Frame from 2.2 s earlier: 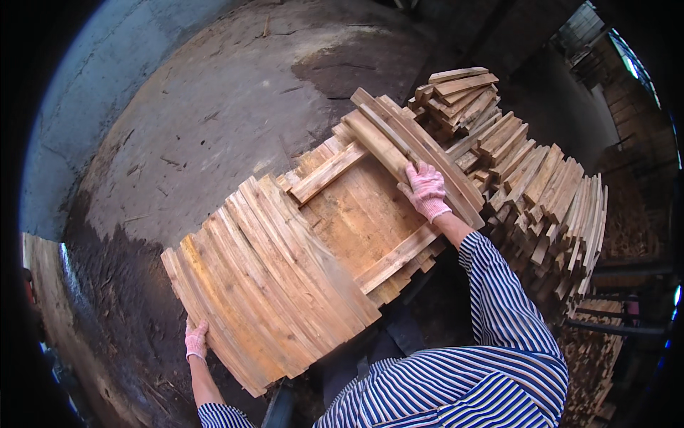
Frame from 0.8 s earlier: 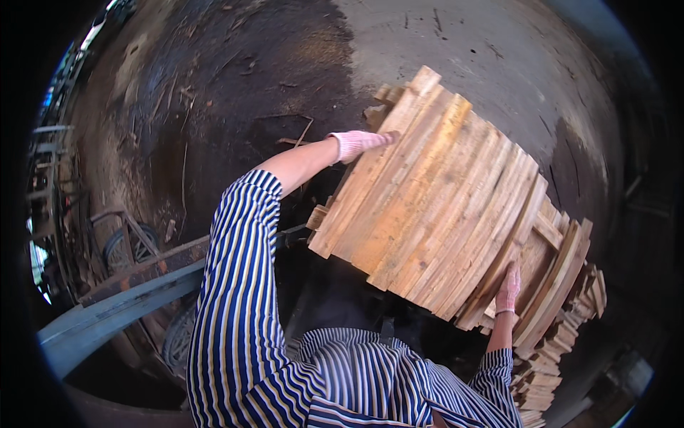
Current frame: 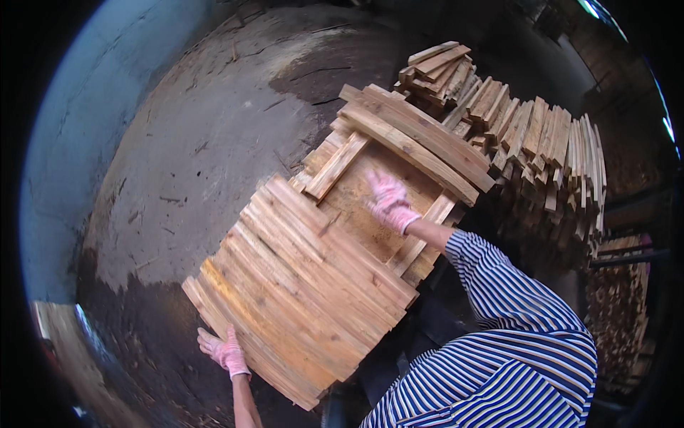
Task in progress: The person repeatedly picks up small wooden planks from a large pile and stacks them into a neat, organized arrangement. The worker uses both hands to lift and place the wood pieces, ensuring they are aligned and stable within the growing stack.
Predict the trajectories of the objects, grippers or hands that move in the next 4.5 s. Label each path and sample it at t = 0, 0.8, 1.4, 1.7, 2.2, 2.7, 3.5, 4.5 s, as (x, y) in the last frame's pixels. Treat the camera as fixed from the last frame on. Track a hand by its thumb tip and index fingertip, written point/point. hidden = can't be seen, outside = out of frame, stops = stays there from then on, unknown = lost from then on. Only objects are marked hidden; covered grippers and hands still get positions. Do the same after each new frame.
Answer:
flat tan wooden plank: (409, 152) (345, 224) (350, 229) (345, 230) (345, 230) (345, 230) (345, 230) hidden
long pale wooden plank: (420, 135) (420, 135) (411, 148) (362, 206) (315, 256) (323, 259) (247, 244) (212, 271)
pair of reddish wooden planks: (430, 126) (430, 126) (430, 126) (430, 126) (420, 124) (350, 209) (344, 223) hidden
bundle of wooden planks: hidden hidden hidden hidden hidden hidden (562, 133) (546, 116)
left hand: (233, 326)/(199, 328) (315, 214)/(291, 200) (305, 224)/(285, 210) (345, 184)/(346, 183) (312, 212)/(318, 213) (310, 223)/(318, 223) (272, 268)/(280, 279) (509, 163)/(498, 147)
right hand: (363, 199)/(370, 172) (340, 222)/(342, 205) (408, 148)/(404, 136) (392, 163)/(385, 143) (415, 132)/(404, 113) (351, 214)/(345, 193) (484, 243)/(493, 234) (521, 145)/(526, 134)

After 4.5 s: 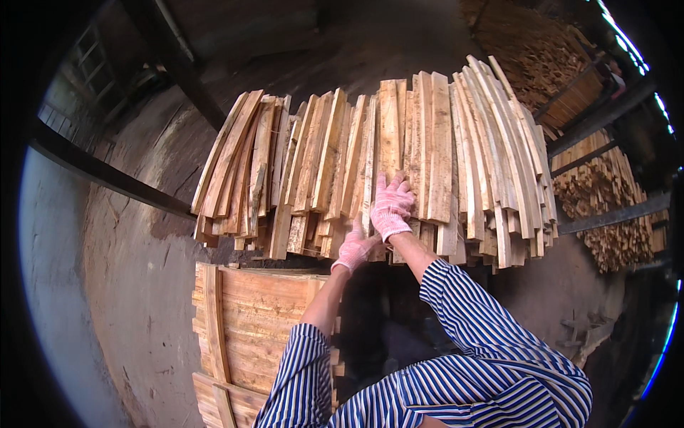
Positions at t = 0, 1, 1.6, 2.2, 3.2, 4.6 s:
bundle of wooden planks: (392, 144) (319, 148) (355, 131) (346, 160) (170, 413) outside
left hand: (375, 239)/(356, 217) (298, 195)/(309, 203) (364, 180)/(367, 185) (335, 203)/(340, 203) (216, 376)/(185, 357) (241, 413)/(239, 400)
right hand: (381, 203)/(384, 175) (320, 185)/(344, 159) (357, 158)/(368, 149) (336, 196)/(351, 185) (230, 401)/(202, 334) (253, 426)/(242, 399)

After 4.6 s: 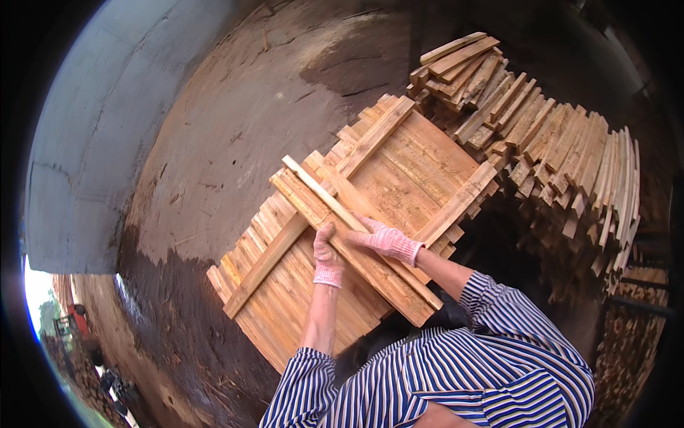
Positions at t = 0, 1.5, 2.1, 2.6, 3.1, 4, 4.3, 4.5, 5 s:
long pale wooden plank: (265, 265) (267, 260) (258, 254) stops
bundle of wooden planks: (354, 241) (374, 207) (398, 206) stops
bundle of wooden slats: (462, 56) (462, 56) (462, 56) (456, 55) (511, 82) (446, 48) (405, 101) (400, 107) (381, 210)
left hand: (327, 227)/(334, 215) (300, 242)/(269, 224) (392, 123)/(382, 119) (428, 69)/(421, 79) (506, 111)/(491, 113) (457, 94)/(451, 84) (409, 114)/(402, 104) (383, 105)/(383, 101) (327, 198)/(347, 197)
right hand: (347, 238)/(348, 212) (372, 203)/(376, 182) (424, 188)/(427, 170) (479, 123)/(484, 112) (510, 99)/(496, 109) (446, 133)/(453, 101) (419, 171)/(418, 143) (425, 162)/(429, 122) (383, 214)/(382, 190)

